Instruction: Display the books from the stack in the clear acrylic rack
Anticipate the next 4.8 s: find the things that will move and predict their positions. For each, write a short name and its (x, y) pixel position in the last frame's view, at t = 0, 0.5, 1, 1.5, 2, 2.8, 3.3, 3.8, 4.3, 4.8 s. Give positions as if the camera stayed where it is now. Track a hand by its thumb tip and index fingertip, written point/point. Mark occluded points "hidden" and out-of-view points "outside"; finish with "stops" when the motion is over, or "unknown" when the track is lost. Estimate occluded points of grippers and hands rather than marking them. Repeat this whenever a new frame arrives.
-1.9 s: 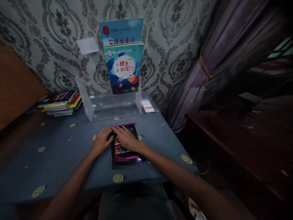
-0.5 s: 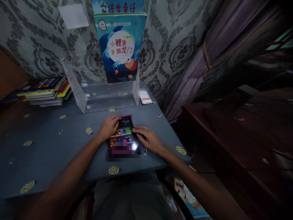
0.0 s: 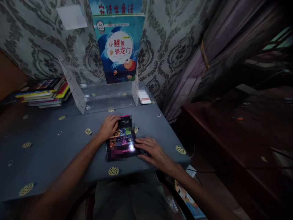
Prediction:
black and magenta book: (121, 136) (120, 133) (121, 133) (120, 133) (119, 134) (116, 130) (115, 132) (115, 133) (116, 133) (114, 131)
left hand: (118, 122)/(122, 121) (116, 121)/(120, 118) (116, 121)/(120, 119) (116, 121)/(120, 118) (117, 121)/(120, 119) (105, 119)/(104, 120) (106, 119)/(107, 120) (106, 119)/(107, 119) (108, 121)/(111, 119) (115, 150)/(119, 132)
right hand: (138, 156)/(133, 147) (134, 151)/(130, 142) (130, 122)/(125, 117) (137, 143)/(130, 139) (138, 150)/(132, 147) (134, 123)/(127, 123) (137, 127)/(128, 126) (126, 161)/(121, 145) (127, 151)/(122, 139) (127, 148)/(122, 139)

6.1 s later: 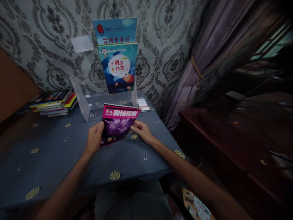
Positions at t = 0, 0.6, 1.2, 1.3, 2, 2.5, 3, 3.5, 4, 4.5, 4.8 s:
black and magenta book: (119, 124) (119, 133) stops
left hand: (104, 121)/(105, 132) (107, 128)/(106, 127) (108, 130)/(110, 127) stops
right hand: (130, 127)/(128, 124) (126, 131)/(129, 132) (121, 129)/(118, 127) (115, 131)/(110, 126) (124, 129)/(121, 123) (128, 152)/(124, 136) (105, 179)/(100, 163) (118, 174)/(112, 160) (135, 155)/(125, 153) (129, 145)/(124, 140) (124, 128)/(122, 123)

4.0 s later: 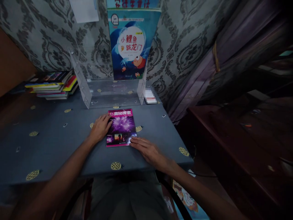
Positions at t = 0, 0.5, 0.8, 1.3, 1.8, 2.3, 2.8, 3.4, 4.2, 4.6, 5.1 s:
left hand: (112, 121)/(113, 117) (111, 121)/(112, 116) (111, 121)/(112, 115) (111, 121)/(113, 116) (111, 121)/(113, 116) (111, 121)/(113, 116) (111, 120)/(113, 116) (110, 120)/(113, 117) (110, 121)/(112, 117) (110, 121)/(112, 117) (125, 129)/(130, 122)
right hand: (138, 148)/(128, 145) (132, 137)/(127, 132) (128, 120)/(125, 114) (128, 118)/(126, 112) (129, 118)/(127, 113) (133, 119)/(129, 115) (133, 120)/(128, 117) (134, 116)/(132, 114) (135, 116)/(134, 114) (132, 121)/(129, 121) (133, 121)/(129, 121)

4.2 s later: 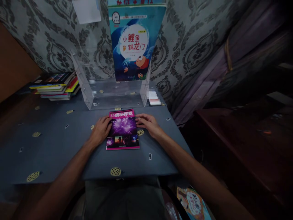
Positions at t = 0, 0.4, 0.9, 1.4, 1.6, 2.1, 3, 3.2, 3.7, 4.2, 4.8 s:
left hand: (111, 123)/(113, 119) (111, 123)/(113, 119) (125, 133)/(130, 125) (128, 142)/(137, 137) (125, 119)/(130, 119) (133, 136)/(138, 134) (121, 127)/(125, 126) (122, 127)/(125, 125) (121, 126)/(124, 124) (110, 117)/(108, 111) (114, 116)/(115, 116)
right hand: (137, 118)/(135, 116) (134, 124)/(130, 123) (134, 124)/(130, 123) (134, 121)/(131, 120) (133, 117)/(128, 113) (134, 116)/(129, 113) (136, 124)/(132, 121) (137, 122)/(135, 121) (134, 125)/(133, 121) (135, 127)/(132, 122) (134, 124)/(135, 117)

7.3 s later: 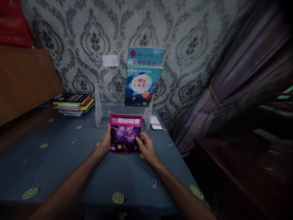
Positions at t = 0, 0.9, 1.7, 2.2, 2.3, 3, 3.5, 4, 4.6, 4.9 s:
black and magenta book: (126, 133) (127, 141) (126, 142) stops
left hand: (109, 121)/(118, 123) (117, 125)/(119, 128) (115, 125)/(119, 127) (116, 125)/(120, 127) (117, 126)/(120, 129) (115, 124)/(119, 128) (114, 123)/(123, 127) (114, 123)/(123, 127) (114, 124)/(120, 128) (116, 124)/(122, 128)
right hand: (136, 137)/(135, 138) (138, 138)/(138, 141) (136, 140)/(137, 144) (136, 141)/(135, 143) stops

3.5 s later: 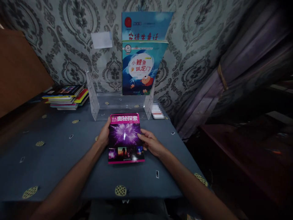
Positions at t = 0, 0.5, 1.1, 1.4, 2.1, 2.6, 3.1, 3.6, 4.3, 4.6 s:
black and magenta book: (125, 137) (125, 136) (125, 137) (126, 137) (128, 131) (130, 127) (130, 128) (129, 127) (130, 143) (129, 146)
left hand: (112, 115)/(122, 119) (112, 115)/(122, 118) (112, 116)/(119, 120) (114, 116)/(121, 120) (121, 125)/(123, 124) (124, 129)/(125, 125) (125, 129)/(126, 127) (124, 131)/(123, 124) (124, 143)/(127, 139) (123, 146)/(128, 143)
right hand: (136, 134)/(134, 134) (136, 135)/(134, 135) (135, 135)/(133, 135) (136, 134)/(134, 134) (139, 130)/(137, 129) (141, 129)/(138, 127) (141, 129)/(138, 127) (142, 132)/(139, 131) (137, 143)/(133, 140) (145, 148)/(132, 143)

